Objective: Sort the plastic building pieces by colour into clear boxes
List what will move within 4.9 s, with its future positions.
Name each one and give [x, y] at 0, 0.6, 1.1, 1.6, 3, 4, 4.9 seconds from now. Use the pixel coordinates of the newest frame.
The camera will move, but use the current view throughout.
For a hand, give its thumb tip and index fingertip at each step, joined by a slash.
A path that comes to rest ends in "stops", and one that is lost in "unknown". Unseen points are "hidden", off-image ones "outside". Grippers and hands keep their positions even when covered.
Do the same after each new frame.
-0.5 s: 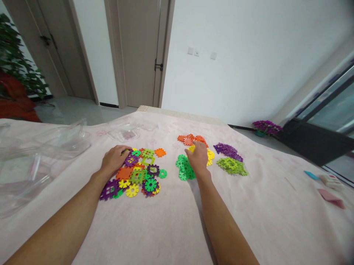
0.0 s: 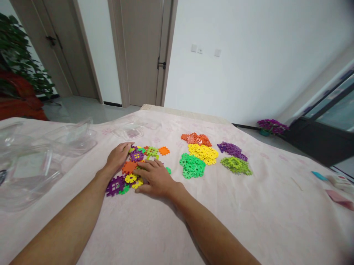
purple square grid piece: [116, 186] [116, 186] [133, 168] stops
purple square frame piece: [157, 168] [157, 168] [157, 168] [157, 168] [157, 168] [157, 168] [185, 144]
purple building piece: hidden hidden hidden hidden [165, 152] [225, 145] hidden
solid orange square piece: [129, 168] [141, 152] stops
right hand: [134, 193]/[131, 173] [132, 183]/[126, 173] [143, 169]/[140, 161] [158, 162]/[159, 162] [167, 155]/[166, 158] [216, 145]/[214, 140] [183, 149]/[182, 148]

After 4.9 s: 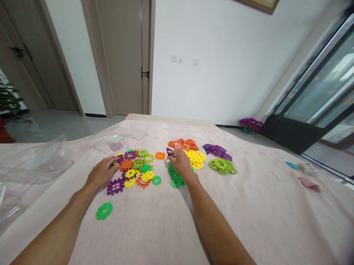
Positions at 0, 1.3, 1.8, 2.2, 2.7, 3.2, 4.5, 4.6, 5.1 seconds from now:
solid orange square piece: [160, 156] [158, 155] [177, 141] hidden hidden hidden hidden hidden hidden
orange square frame piece: [143, 183] [143, 183] [143, 183] [143, 183] [143, 183] [142, 183] [141, 180] [141, 181] [172, 151]
right hand: [169, 157]/[169, 156] [161, 158]/[162, 155] [179, 144]/[178, 141] [153, 170]/[153, 166] [147, 178]/[149, 178] [145, 179]/[148, 179] [139, 193]/[145, 187] [140, 191]/[145, 187] [177, 149]/[177, 157]

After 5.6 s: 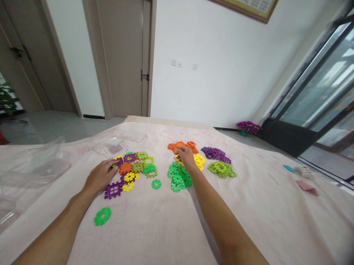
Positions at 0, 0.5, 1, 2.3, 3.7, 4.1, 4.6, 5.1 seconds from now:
green round gear piece: [157, 184] [157, 184] [157, 184] [155, 182] [166, 172] [166, 172] hidden hidden
lime green square piece: [152, 174] [152, 174] [152, 174] [152, 174] [204, 151] hidden hidden hidden
right hand: [178, 151]/[177, 147] [146, 176]/[146, 166] [150, 173]/[150, 174] [157, 184]/[155, 179] [206, 155]/[205, 156] [212, 154]/[211, 153] [150, 170]/[148, 166] [145, 170]/[144, 170]

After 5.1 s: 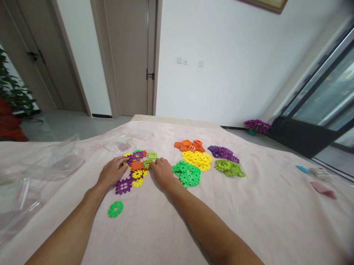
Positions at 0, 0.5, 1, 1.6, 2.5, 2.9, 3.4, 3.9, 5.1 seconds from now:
lime green square frame piece: [157, 159] [156, 159] [156, 159] [218, 166] hidden hidden hidden hidden hidden
lime green square piece: [147, 164] [150, 167] [149, 167] [149, 167] [149, 171] [197, 154] hidden hidden hidden
solid orange square piece: [136, 166] [136, 166] [137, 168] [138, 169] [137, 171] [137, 170] [137, 170] [137, 170] [195, 146]
left hand: [127, 164]/[129, 159] [130, 163]/[131, 158] [138, 173]/[139, 165] [138, 173]/[138, 164] [138, 175]/[138, 165] [126, 159]/[129, 157] [124, 158]/[128, 157] [126, 160]/[129, 160] [128, 162]/[130, 161]
right hand: [153, 168]/[152, 167] [158, 168]/[155, 166] [163, 163]/[159, 156] [219, 159]/[217, 154] [153, 172]/[148, 171] [196, 156]/[197, 148] [197, 162]/[193, 157] [145, 175]/[142, 172] [197, 145]/[194, 143]

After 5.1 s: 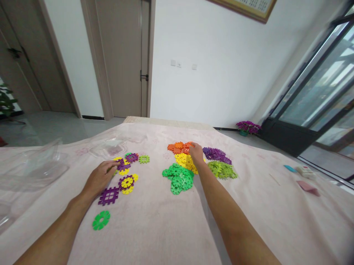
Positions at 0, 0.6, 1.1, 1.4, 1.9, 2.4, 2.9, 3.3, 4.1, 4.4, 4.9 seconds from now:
green round gear piece: [101, 220] [101, 220] [101, 220] [101, 220] [129, 188] [144, 174] [143, 175] [152, 168] hidden hidden hidden
purple square grid piece: [109, 196] [109, 196] [125, 184] [134, 177] [135, 175] [140, 164] [140, 164] [140, 164] [138, 163] [138, 165] [177, 149]
left hand: [118, 166]/[120, 165] [117, 174]/[118, 162] [137, 191]/[134, 169] [135, 188]/[134, 168] [134, 191]/[134, 169] [127, 167]/[126, 159] [119, 171]/[121, 166] [119, 172]/[122, 167] [121, 171]/[124, 166] stops
right hand: [190, 147]/[187, 145] [144, 188]/[140, 181] [145, 187]/[141, 181] [150, 183]/[145, 180] [150, 184]/[145, 177] [151, 180]/[148, 173] [142, 179]/[147, 175] [157, 165]/[155, 166] [142, 167]/[139, 167] [142, 169]/[140, 169] [184, 150]/[182, 151]

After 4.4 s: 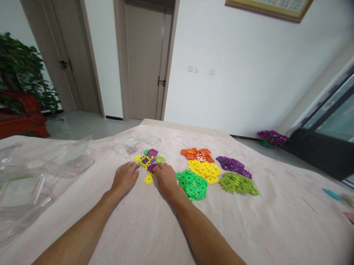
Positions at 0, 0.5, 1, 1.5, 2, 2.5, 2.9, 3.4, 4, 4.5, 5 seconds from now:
purple square grid piece: [152, 167] [191, 156] [236, 167] hidden hidden hidden hidden hidden hidden hidden hidden
lime green square frame piece: [145, 160] [145, 160] [145, 160] [145, 160] [150, 166] [165, 166] [229, 171] hidden hidden hidden hidden
yellow round gear piece: [149, 180] [149, 180] [149, 180] [149, 180] [149, 180] [149, 180] [149, 180] [149, 180] [149, 182] [188, 181] [188, 181]
left hand: [136, 170]/[139, 166] [136, 170]/[138, 166] [137, 171]/[138, 167] [142, 173]/[144, 164] [143, 174]/[147, 168] [139, 169]/[142, 163] [139, 171]/[142, 167] stops
right hand: [155, 172]/[153, 171] [198, 157]/[195, 158] [238, 163]/[237, 159] [169, 168]/[164, 163] [154, 169]/[155, 165] [170, 166]/[167, 159] [232, 173]/[229, 166] [176, 176]/[172, 172] [152, 183]/[152, 178] [188, 167]/[186, 170] [157, 174]/[156, 163]

